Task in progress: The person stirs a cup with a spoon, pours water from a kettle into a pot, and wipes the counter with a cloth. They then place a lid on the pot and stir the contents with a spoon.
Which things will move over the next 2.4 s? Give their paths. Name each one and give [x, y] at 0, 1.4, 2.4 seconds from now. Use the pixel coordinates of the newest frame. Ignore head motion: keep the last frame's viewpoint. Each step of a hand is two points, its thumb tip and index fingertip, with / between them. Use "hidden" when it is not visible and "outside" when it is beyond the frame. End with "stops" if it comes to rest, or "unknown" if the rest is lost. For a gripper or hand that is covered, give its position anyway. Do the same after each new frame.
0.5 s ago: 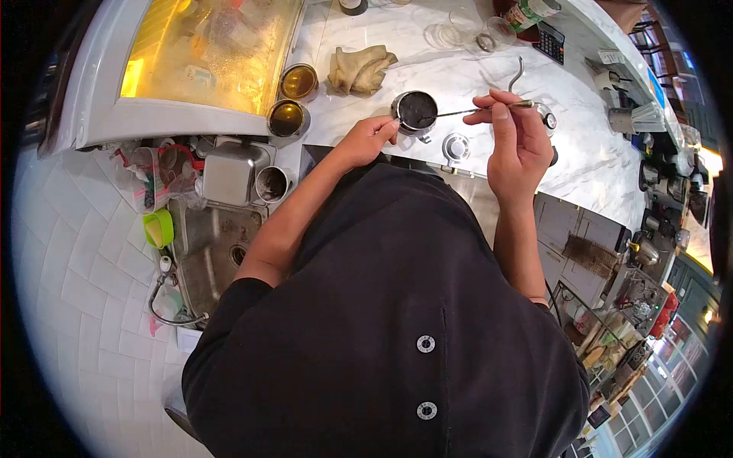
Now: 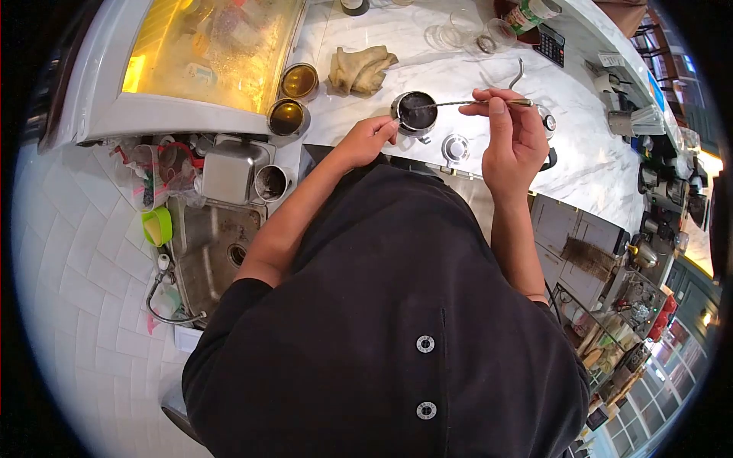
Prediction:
long metal bar spoon: [470, 103] [485, 111] [488, 112]
right hand: [492, 101]/[485, 92] [511, 108]/[517, 111] [524, 112]/[520, 98]

